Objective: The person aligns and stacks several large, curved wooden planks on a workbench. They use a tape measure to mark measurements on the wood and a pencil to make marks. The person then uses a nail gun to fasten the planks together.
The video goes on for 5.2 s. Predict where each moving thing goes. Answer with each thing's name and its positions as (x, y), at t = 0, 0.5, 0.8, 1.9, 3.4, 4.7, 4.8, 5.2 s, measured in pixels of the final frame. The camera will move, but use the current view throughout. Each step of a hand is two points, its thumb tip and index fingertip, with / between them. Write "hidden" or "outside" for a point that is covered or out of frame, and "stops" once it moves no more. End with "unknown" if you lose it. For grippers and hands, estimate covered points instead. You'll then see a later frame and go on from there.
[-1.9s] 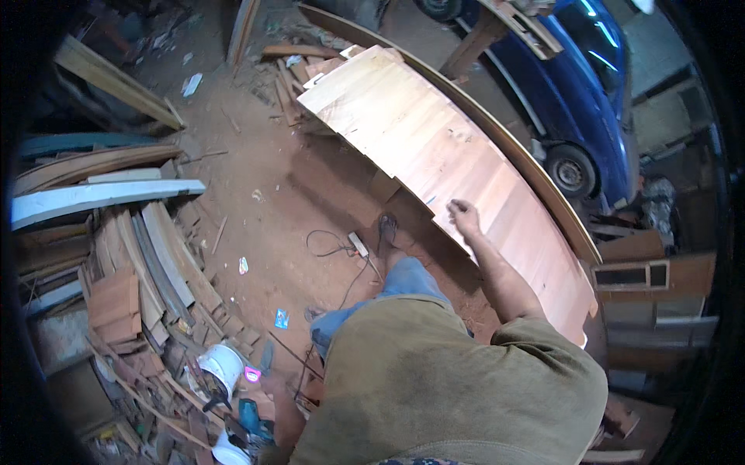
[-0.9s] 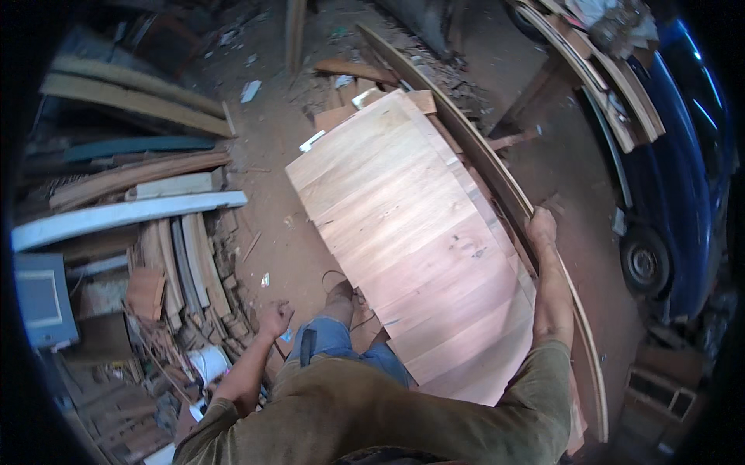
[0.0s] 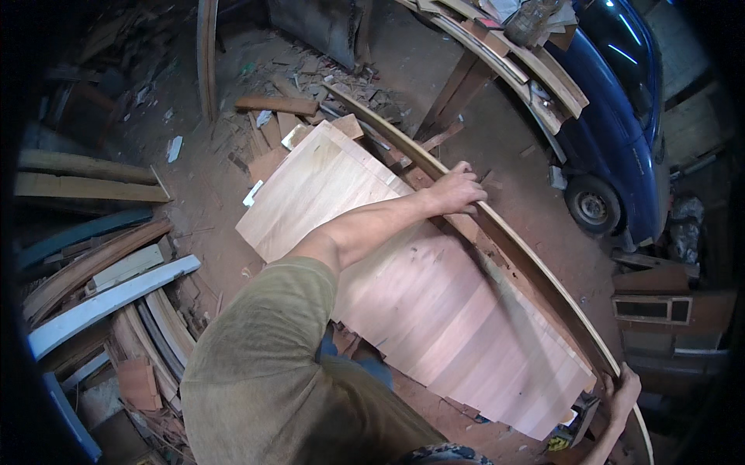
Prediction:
long two-tone grey and orange wooden plank: (520, 258) (499, 281) (487, 293) (540, 344) (508, 382) (520, 395) stops
left hand: (473, 213)/(477, 202) (489, 272)/(492, 257) (460, 281)/(462, 267) (433, 272)/(454, 247) (400, 266)/(389, 252) (461, 361)/(497, 337) stops
right hand: (610, 377)/(620, 367) (581, 387)/(591, 379) (567, 374)/(575, 367) (549, 364)/(566, 349) (477, 385)/(467, 382) (484, 396)/(479, 397) stops

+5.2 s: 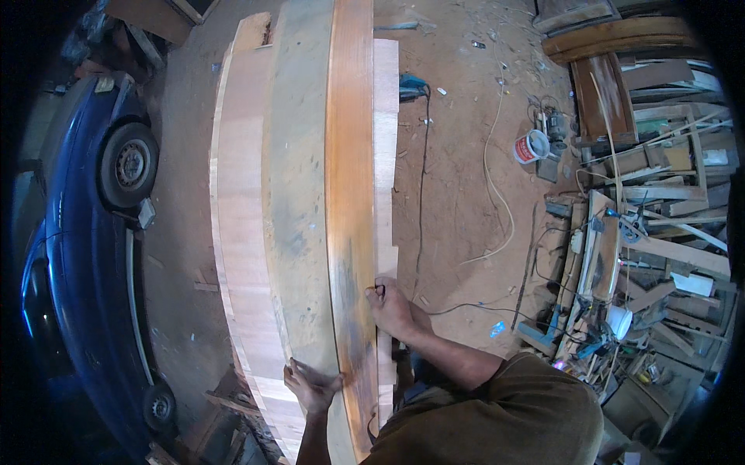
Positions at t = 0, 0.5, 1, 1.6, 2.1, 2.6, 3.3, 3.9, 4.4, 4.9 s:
long two-tone grey and orange wooden plank: (324, 232) (327, 233) (326, 232) (325, 231) (324, 237) (323, 244) (343, 419) (351, 462) (351, 457) outside
left hand: (341, 379)/(290, 362) (344, 378)/(292, 362) (344, 378)/(293, 362) (342, 379)/(292, 363) (344, 379)/(293, 363) (343, 374)/(295, 362) outside outside outside outside
right hand: (368, 292)/(376, 285) (372, 291)/(379, 284) (372, 292)/(379, 285) (371, 290)/(379, 286) (372, 292)/(381, 286) (372, 286)/(380, 280) (441, 398)/(444, 390) (471, 438)/(471, 435) outside outside

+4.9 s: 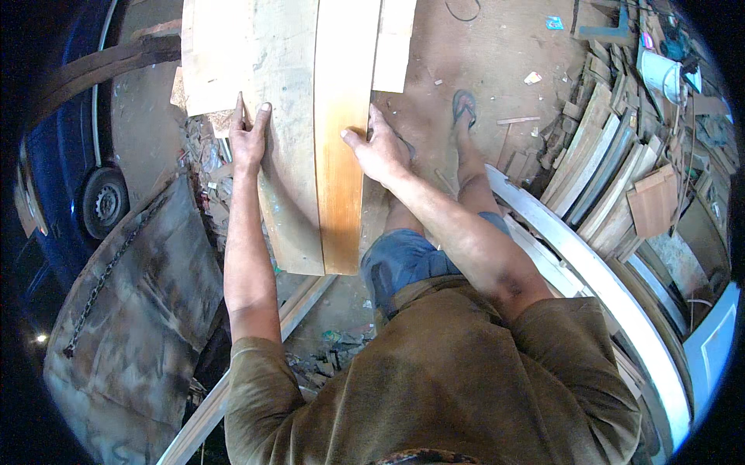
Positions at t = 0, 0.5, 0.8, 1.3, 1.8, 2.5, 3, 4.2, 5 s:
long two-tone grey and orange wooden plank: (317, 35) (309, 35) (308, 39) (304, 54) (308, 56) (308, 59) (309, 45) stops
wide pale panel of joined wooden boards: (221, 35) (221, 35) (221, 35) (221, 35) (221, 35) (221, 35) (221, 35) (219, 51) (228, 74)
left hand: (270, 106)/(242, 96) (268, 106)/(242, 92) (269, 107)/(244, 92) (271, 106)/(243, 92) (271, 105)/(245, 92) (270, 106)/(245, 94) (218, 89)/(196, 89) (202, 83)/(197, 84) (220, 105)/(206, 105)
right hand: (347, 135)/(365, 108) (347, 134)/(363, 105) (349, 136)/(364, 111) (350, 131)/(366, 110) (349, 134)/(364, 109) (349, 134)/(367, 111) (384, 99)/(388, 97) (407, 39)/(404, 38) (417, 63)/(414, 67)

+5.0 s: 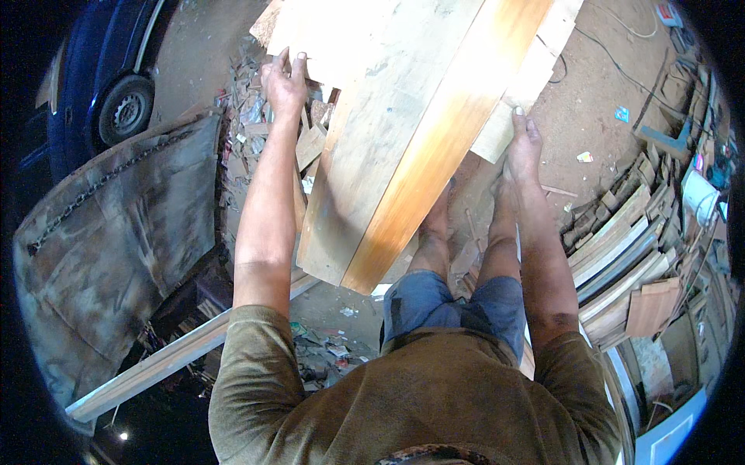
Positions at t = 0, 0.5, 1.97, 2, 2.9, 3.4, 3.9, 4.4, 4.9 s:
long two-tone grey and orange wooden plank: (460, 29) (460, 29) outside outside hidden hidden hidden hidden hidden
left hand: (303, 57)/(286, 51) (365, 47)/(331, 26) (432, 58)/(390, 15) (432, 58)/(389, 15) outside unknown
right hand: (521, 109)/(511, 110) (498, 141)/(478, 138) (584, 399)/(616, 389) (608, 442)/(646, 432) unknown

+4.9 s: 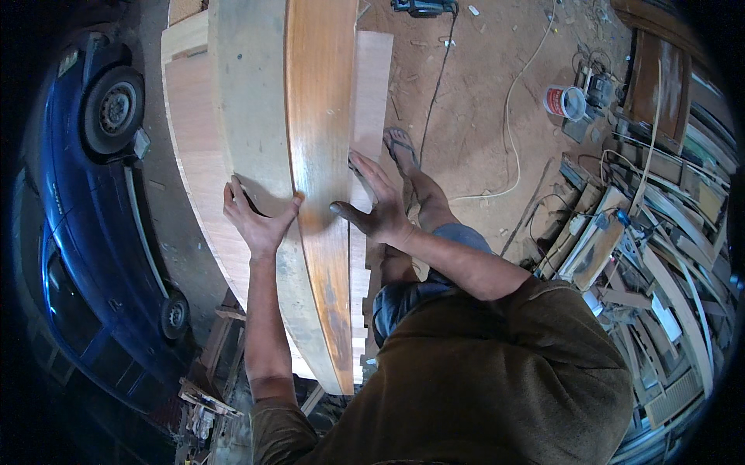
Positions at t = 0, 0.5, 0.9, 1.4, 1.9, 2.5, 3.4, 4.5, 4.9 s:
long two-tone grey and orange wooden plank: (299, 232) (301, 234) (299, 239) (297, 242) (297, 242) (296, 246) (297, 247) (318, 172) (318, 172)
left hand: (298, 201)/(233, 178) (298, 200)/(233, 178) (300, 199)/(235, 177) (302, 199)/(236, 178) (302, 199)/(235, 177) (303, 200)/(237, 177) (305, 199)/(237, 176) (376, 351)/(377, 347) (383, 358)/(387, 355)
right hand: (336, 208)/(354, 155) (338, 209)/(353, 156) (339, 208)/(355, 154) (344, 209)/(356, 156) (345, 212)/(357, 157) (357, 91)/(383, 66) (352, 92)/(368, 75) (472, 236)/(472, 227) (420, 290)/(421, 281)

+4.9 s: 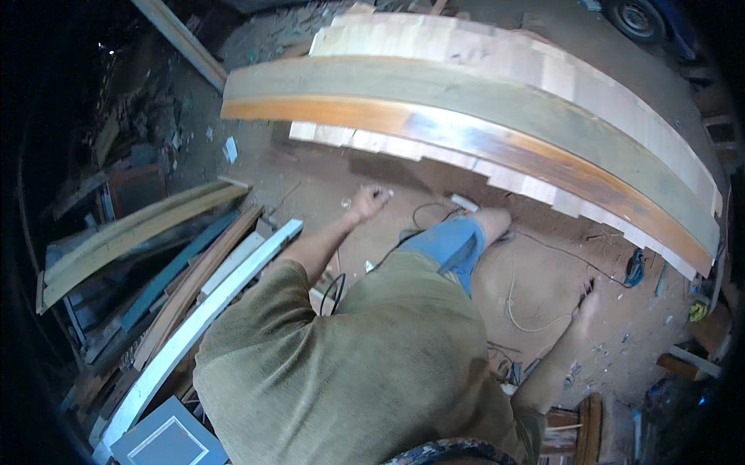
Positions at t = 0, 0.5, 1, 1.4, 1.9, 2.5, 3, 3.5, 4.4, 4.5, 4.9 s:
long two-tone grey and orange wooden plank: (489, 122) (489, 122) (489, 122) (362, 97) (368, 99) (334, 95) stops
left hand: (390, 193)/(385, 199) (288, 124)/(295, 127) (299, 116)/(309, 118) (302, 117)/(312, 119) (299, 118)/(309, 122) (256, 194)/(262, 203) (262, 158)/(266, 162) (262, 188)/(265, 194) (360, 170)/(355, 170) (367, 170)/(363, 168) (385, 157)/(372, 157)
right hand: (597, 279)/(592, 277) (496, 192)/(500, 200) (471, 147)/(474, 158) (463, 146)/(467, 153) (460, 150)/(464, 155) (407, 237)/(417, 242) (376, 214)/(385, 220) (332, 307)/(332, 310) (313, 311)/(327, 305) (336, 320)/(349, 322) (358, 378)/(358, 379)

